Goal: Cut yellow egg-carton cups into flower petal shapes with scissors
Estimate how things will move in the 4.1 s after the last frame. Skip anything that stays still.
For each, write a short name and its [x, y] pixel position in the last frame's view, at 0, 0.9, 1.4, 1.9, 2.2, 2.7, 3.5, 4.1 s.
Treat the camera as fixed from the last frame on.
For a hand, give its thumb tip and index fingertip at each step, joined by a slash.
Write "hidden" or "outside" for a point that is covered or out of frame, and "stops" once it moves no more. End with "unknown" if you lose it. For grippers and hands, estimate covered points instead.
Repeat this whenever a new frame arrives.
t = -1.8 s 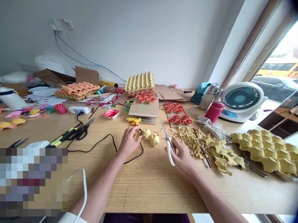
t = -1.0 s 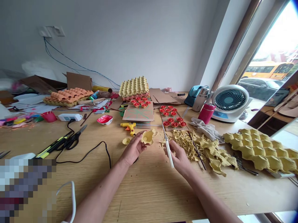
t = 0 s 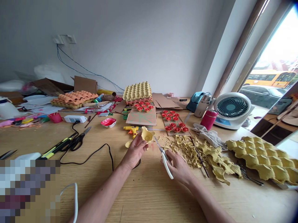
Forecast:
white-handled scissors: [163, 155] [165, 155] [165, 155] [165, 156] [164, 155] [169, 149] [165, 156] [164, 156]
yellow egg-carton cup: [148, 135] [153, 143] [154, 143] [154, 142] [153, 142] [141, 133] [146, 136] [147, 137]
left hand: [146, 141]/[144, 133] [155, 149]/[150, 142] [155, 149]/[152, 142] [155, 148]/[153, 141] [151, 145]/[151, 139] [143, 137]/[141, 134] [143, 137]/[147, 135] [143, 138]/[149, 137]
right hand: [162, 158]/[166, 163] [163, 158]/[169, 163] [163, 158]/[168, 162] [163, 158]/[169, 162] [163, 159]/[170, 163] [165, 151]/[167, 158] [166, 154]/[162, 164] [165, 155]/[160, 165]

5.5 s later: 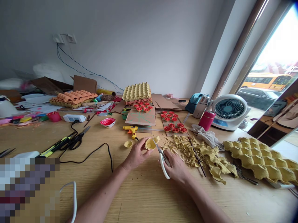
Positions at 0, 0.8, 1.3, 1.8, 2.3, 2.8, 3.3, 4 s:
white-handled scissors: [162, 157] [162, 156] [162, 156] [162, 156] [162, 155] [163, 155] [173, 174] [152, 143]
yellow egg-carton cup: [151, 144] [151, 143] [153, 146] [151, 144] [153, 146] [150, 144] [138, 134] [132, 132]
left hand: [152, 150]/[152, 139] [152, 149]/[150, 140] [154, 152]/[153, 143] [152, 149]/[149, 140] [154, 152]/[152, 144] [150, 145]/[150, 141] [135, 133]/[136, 131] [129, 131]/[132, 130]
right hand: [160, 159]/[165, 162] [161, 159]/[167, 163] [161, 159]/[166, 161] [161, 160]/[167, 163] [161, 158]/[167, 162] [160, 157]/[167, 164] [175, 177]/[182, 182] [146, 140]/[154, 148]

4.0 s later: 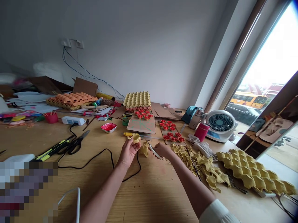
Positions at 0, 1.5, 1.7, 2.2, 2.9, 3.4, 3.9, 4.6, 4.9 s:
white-handled scissors: [153, 151] [163, 156] [163, 156] [162, 158] stops
yellow egg-carton cup: [136, 139] [150, 148] [151, 149] [150, 148] [152, 151] stops
left hand: [134, 138]/[136, 137] [155, 152]/[151, 145] [155, 154]/[152, 145] [156, 153]/[151, 148] [157, 157]/[154, 151] [156, 155]/[153, 152] [154, 153]/[152, 150] [154, 155]/[154, 155] [156, 157]/[154, 152]
right hand: [148, 148]/[155, 156] [160, 157]/[165, 163] [161, 159]/[166, 164] [162, 162]/[166, 164] [162, 164]/[165, 165] stops

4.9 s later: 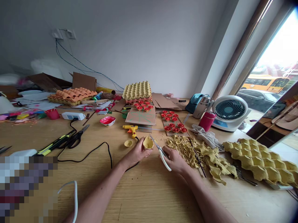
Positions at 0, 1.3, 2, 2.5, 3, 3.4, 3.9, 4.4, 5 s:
yellow egg-carton cup: [148, 143] [149, 143] [145, 138] [150, 144] [149, 145] [148, 144] [149, 147] stops
left hand: [154, 149]/[153, 144] [152, 148]/[154, 141] [149, 143]/[147, 136] [153, 148]/[153, 142] [155, 150]/[153, 142] [154, 149]/[152, 142] [153, 152]/[153, 146] [150, 153]/[151, 144] [151, 156]/[153, 145]
right hand: [160, 155]/[164, 158] [167, 144]/[161, 156] [159, 156]/[163, 159] [160, 156]/[164, 157] [160, 157]/[165, 159] [160, 156]/[166, 159] [160, 157]/[165, 159] stops

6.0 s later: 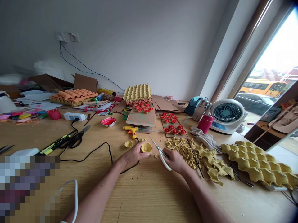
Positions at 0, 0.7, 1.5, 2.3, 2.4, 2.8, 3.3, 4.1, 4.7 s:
white-handled scissors: [161, 152] [174, 164] [164, 143] [172, 136] [172, 135] [172, 136] [169, 138] [180, 136] [174, 137]
yellow egg-carton cup: [147, 148] [128, 133] [145, 141] [158, 143] [158, 143] [158, 143] [158, 143] [158, 145] [154, 141]
rough-edged yellow egg-carton cup: [143, 140] [143, 140] hidden hidden [146, 143] [146, 144] [151, 145] [172, 144] [166, 148]
left hand: [149, 153]/[150, 145] [133, 133]/[129, 129] [146, 144]/[147, 136] [154, 146]/[155, 138] [149, 146]/[151, 136] [143, 145]/[147, 140] [149, 141]/[151, 141] [155, 148]/[156, 147] [152, 144]/[153, 142]
right hand: [160, 155]/[165, 159] [174, 167]/[179, 173] [163, 151]/[164, 151] [171, 144]/[173, 143] [170, 143]/[173, 143] [170, 144]/[172, 145] [168, 145]/[169, 145] [177, 142]/[179, 141] [172, 144]/[174, 144]

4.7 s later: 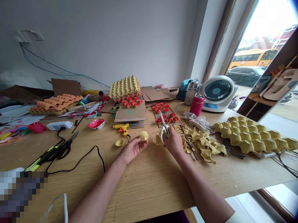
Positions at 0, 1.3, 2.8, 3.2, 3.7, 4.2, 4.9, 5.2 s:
white-handled scissors: [165, 127] [161, 129] [161, 129] [160, 131] [159, 132] [159, 132] [162, 129] [163, 129]
yellow egg-carton cup: [144, 136] [150, 142] [150, 141] [150, 141] [150, 141] [150, 140] [150, 141] [147, 138]
left hand: [142, 139]/[143, 136] [147, 143]/[147, 140] [147, 142]/[145, 139] [147, 143]/[145, 139] [148, 143]/[147, 140] [147, 142]/[146, 140] [147, 142]/[147, 142] [147, 140]/[146, 143]
right hand: [164, 135]/[166, 134] [154, 139]/[156, 135] [154, 140]/[156, 134] [153, 143]/[153, 136] [153, 143]/[152, 137] [153, 142]/[153, 138] [154, 139]/[156, 134] [154, 138]/[157, 133]

